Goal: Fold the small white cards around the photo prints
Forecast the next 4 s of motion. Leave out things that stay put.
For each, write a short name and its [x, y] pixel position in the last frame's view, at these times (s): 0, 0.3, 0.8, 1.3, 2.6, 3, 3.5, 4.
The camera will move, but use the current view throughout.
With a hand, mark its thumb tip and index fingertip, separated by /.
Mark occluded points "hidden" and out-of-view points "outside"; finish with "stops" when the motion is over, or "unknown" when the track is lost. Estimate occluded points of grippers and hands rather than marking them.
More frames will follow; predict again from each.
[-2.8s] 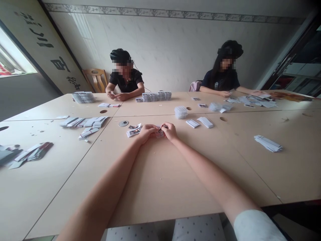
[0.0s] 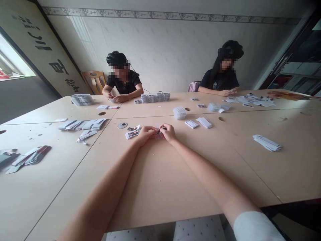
right hand: [160, 129]/[159, 130] [161, 129]/[160, 130] [161, 129]/[160, 130] [160, 129]/[159, 130] [163, 128]/[162, 128] [165, 128]/[165, 128] [166, 130]/[166, 130] [166, 131]/[165, 131]

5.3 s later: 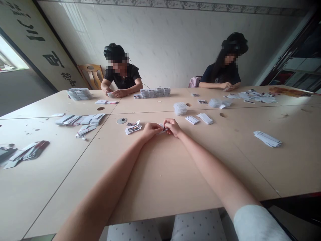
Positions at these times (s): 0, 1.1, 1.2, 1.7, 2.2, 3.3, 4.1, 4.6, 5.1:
small dark photo print: [165, 129] [164, 129] [164, 128] [164, 128] [163, 127] [163, 121] [156, 114] stops
left hand: [163, 129]/[163, 131] [163, 129]/[163, 131] [162, 130]/[163, 131] [162, 130]/[163, 131] [162, 128]/[161, 130] [159, 125]/[160, 127] [149, 120]/[148, 122] [151, 119]/[149, 128] [153, 121]/[152, 124]
right hand: [166, 127]/[165, 126] [164, 127]/[164, 127] [164, 127]/[164, 127] [164, 127]/[164, 127] [163, 126]/[163, 126] [166, 121]/[165, 119] [155, 133]/[158, 113] stops

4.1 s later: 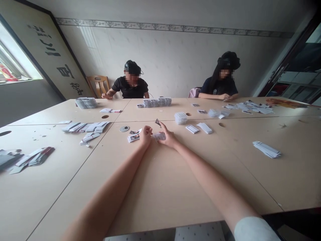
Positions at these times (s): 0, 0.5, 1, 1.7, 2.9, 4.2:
small dark photo print: [158, 123] [158, 123] [159, 123] [167, 124] [162, 129] [161, 130]
left hand: [151, 129]/[151, 131] [153, 128]/[152, 136] [155, 130]/[154, 132] [158, 131]/[158, 130] [160, 133]/[160, 129] [161, 132]/[161, 129]
right hand: [157, 142]/[160, 122] [156, 143]/[160, 123] [157, 143]/[161, 121] [163, 130]/[166, 122] [162, 130]/[163, 129] [162, 131]/[162, 131]

